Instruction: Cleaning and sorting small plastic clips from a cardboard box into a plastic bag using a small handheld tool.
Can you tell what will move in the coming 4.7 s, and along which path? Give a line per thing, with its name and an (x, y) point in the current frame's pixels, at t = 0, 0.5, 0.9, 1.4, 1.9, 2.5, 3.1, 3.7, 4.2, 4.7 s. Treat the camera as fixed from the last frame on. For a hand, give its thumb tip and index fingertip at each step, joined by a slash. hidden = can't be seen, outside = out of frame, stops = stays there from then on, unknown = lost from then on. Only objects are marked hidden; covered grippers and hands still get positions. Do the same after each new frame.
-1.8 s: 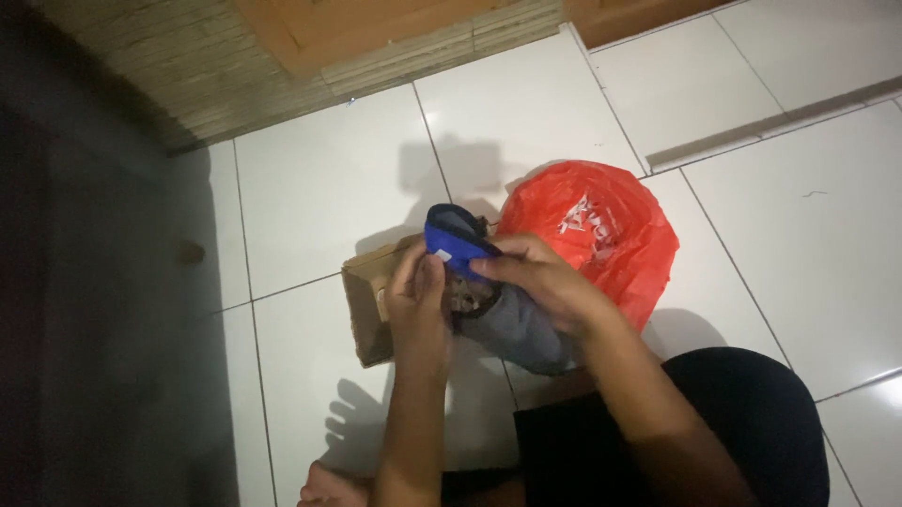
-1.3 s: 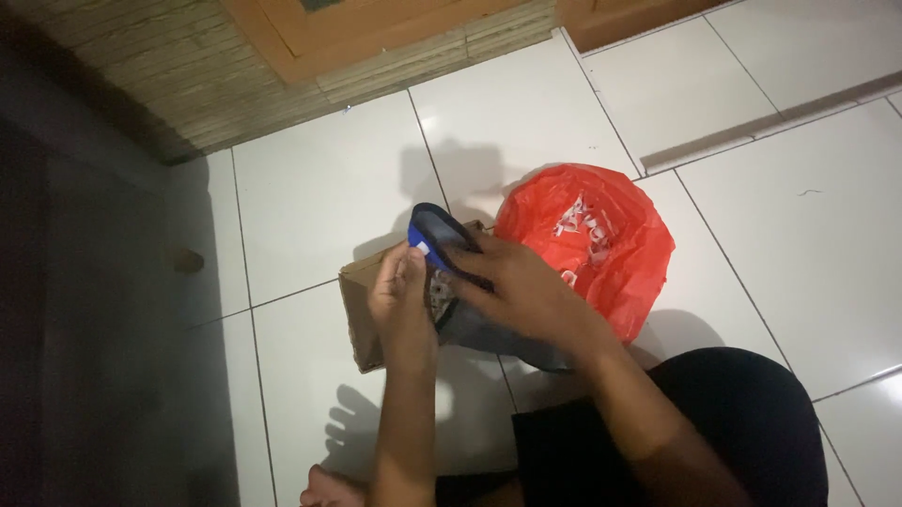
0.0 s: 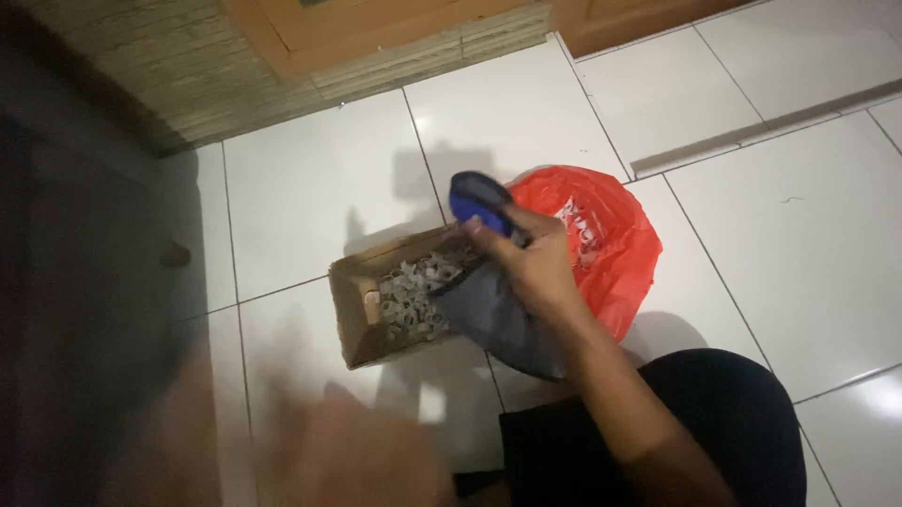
blue and gray cloth: (500, 279) (513, 263) (492, 286) (484, 299) (482, 297) (484, 301) (482, 300) stops
small white plastic clip: (468, 225) (487, 190) (448, 244) (429, 254) (424, 255) (423, 248) (412, 243) (415, 250) (428, 258) (421, 258)
left hand: (355, 353)/(326, 303) (338, 477)/(323, 479) (433, 259)/(412, 221) (417, 257)/(417, 243) (412, 260)/(414, 245) (428, 262)/(388, 225) (417, 262)/(380, 237) (419, 261)/(382, 238) (421, 260)/(408, 250) (413, 258)/(402, 257)
right hand: (475, 230)/(472, 214) (494, 198)/(486, 200) (459, 257)/(460, 250) (444, 277)/(439, 257) (453, 276)/(445, 266) (446, 267)/(441, 249) (446, 268)/(441, 248) (445, 271)/(440, 254) (451, 267)/(446, 254) (445, 273)/(443, 259)

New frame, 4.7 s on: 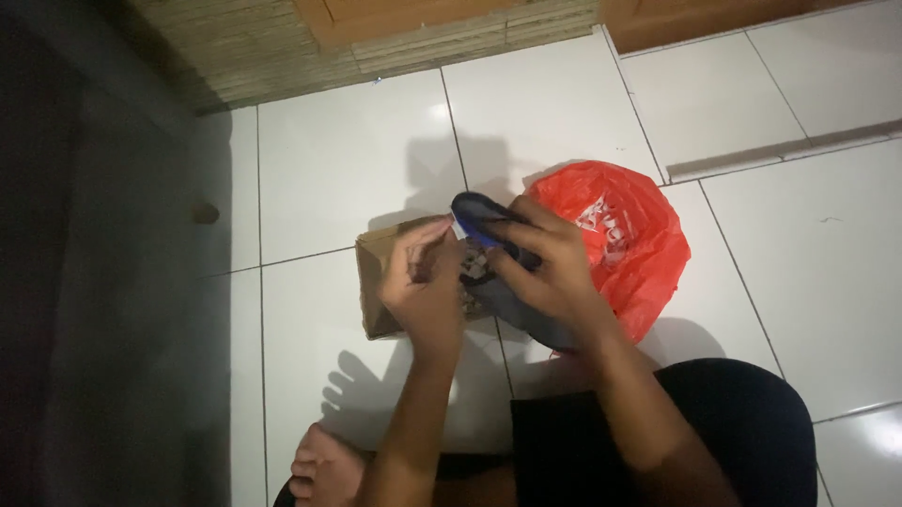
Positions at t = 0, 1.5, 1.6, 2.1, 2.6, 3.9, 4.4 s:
blue and gray cloth: (510, 282) (441, 417) (448, 379) (506, 286) (501, 281) stops
small white plastic clip: (458, 230) (445, 228) (432, 221) (450, 228) (451, 227) (448, 217) (451, 213)
left hand: (451, 229)/(439, 228) (439, 232)/(431, 220) (428, 230)/(419, 219) (449, 233)/(438, 214) (445, 232)/(440, 221) stops
right hand: (481, 247)/(480, 233) (433, 385)/(416, 401) (443, 334)/(422, 344) (485, 255)/(486, 239) (481, 238)/(481, 231) (468, 241)/(472, 224) (472, 232)/(472, 213)

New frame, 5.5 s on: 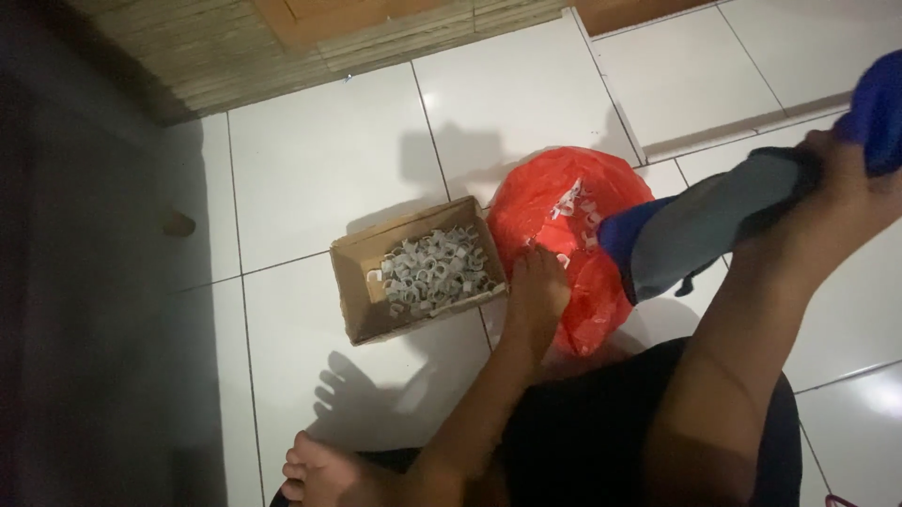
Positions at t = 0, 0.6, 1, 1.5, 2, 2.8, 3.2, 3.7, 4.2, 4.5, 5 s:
blue and gray cloth: (761, 190) (716, 189) (604, 229) (583, 240) (521, 269) (495, 276) (482, 282) (477, 277) (474, 278) (477, 285) (461, 280)
small white plastic clip: hidden hidden (493, 246) (478, 247) (415, 209) (421, 234) (412, 247) (403, 224) (401, 233) (415, 245) (399, 228)
left hand: (555, 273)/(547, 258) (581, 278)/(576, 273) (497, 257)/(495, 247) (481, 246)/(480, 241) (421, 222)/(399, 207) (427, 243)/(413, 214) (425, 253)/(402, 216) (412, 232)/(382, 209) (409, 236)/(366, 187) (419, 251)/(383, 193) (405, 231)/(380, 200)
right hand: (825, 140)/(829, 140) (745, 140)/(768, 110) (598, 164)/(588, 148) (554, 196)/(551, 170) (488, 247)/(472, 243) (465, 250)/(427, 229) (452, 250)/(432, 234) (444, 257)/(421, 233) (433, 256)/(413, 250) (451, 244)/(442, 248) (427, 261)/(409, 251)

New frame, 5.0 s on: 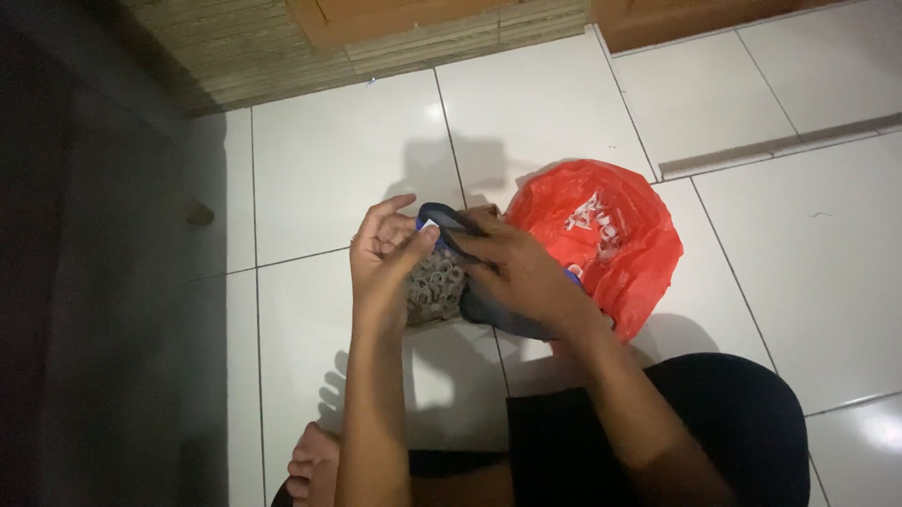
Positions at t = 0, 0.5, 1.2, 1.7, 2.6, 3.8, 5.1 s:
blue and gray cloth: (490, 282) (502, 266) stops
small white plastic clip: (428, 227) (431, 217) (441, 219) (449, 215) stops
left hand: (436, 230)/(410, 199) (419, 218)/(425, 211) (427, 220)/(434, 213) (435, 220)/(438, 215) (434, 218)/(435, 207) (456, 221)/(452, 209) (444, 218)/(455, 215)
right hand: (458, 262)/(440, 250) (487, 221)/(468, 186) (462, 240)/(451, 212) (463, 240)/(455, 207) (481, 235)/(470, 209) (467, 237)/(460, 212) (468, 240)/(463, 217)

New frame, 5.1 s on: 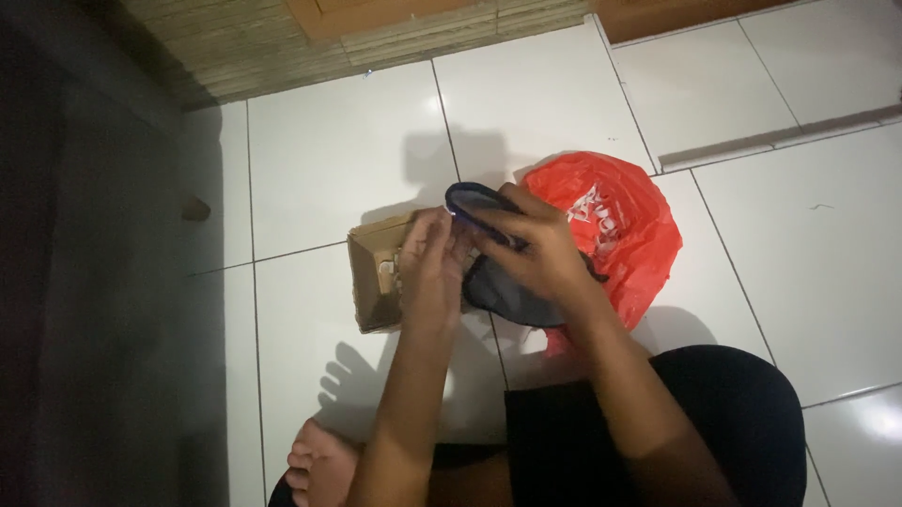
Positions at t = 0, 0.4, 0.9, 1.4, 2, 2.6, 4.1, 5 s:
blue and gray cloth: (500, 268) (500, 265) (499, 266) (499, 263) (496, 265) (497, 262) (536, 251) (787, 226)
left hand: (443, 213)/(454, 210) (454, 217)/(443, 199) (459, 222)/(446, 211) (460, 217)/(447, 211) (455, 222)/(444, 211) (459, 218)/(447, 211) (456, 227)/(441, 222) (574, 291)/(576, 269)
right hand: (467, 236)/(462, 212) (475, 227)/(468, 207) (474, 229)/(466, 208) (473, 228)/(468, 203) (466, 233)/(463, 211) (473, 227)/(470, 204) (528, 195)/(532, 180) outside/(883, 230)

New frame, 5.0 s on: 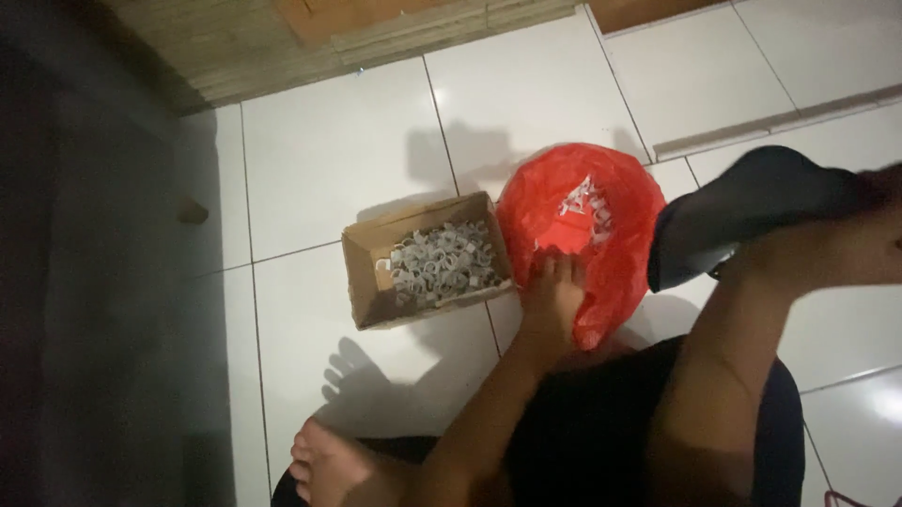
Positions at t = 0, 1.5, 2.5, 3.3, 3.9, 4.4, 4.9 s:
blue and gray cloth: (775, 204) (483, 255) stops
small white plastic clip: hidden (441, 212) (434, 210) (424, 205) (441, 209) (431, 206) (435, 212)
left hand: (570, 279)/(572, 257) (438, 213)/(436, 204) (426, 210)/(419, 202) (417, 210)/(420, 202) (432, 212)/(431, 202) (422, 210)/(422, 196) (422, 213)/(438, 205)
right hand: outside/(870, 206) (458, 244)/(447, 216) (454, 238)/(441, 209) (446, 243)/(437, 212) (454, 232)/(438, 206) (447, 234)/(435, 208) (446, 236)/(439, 211)

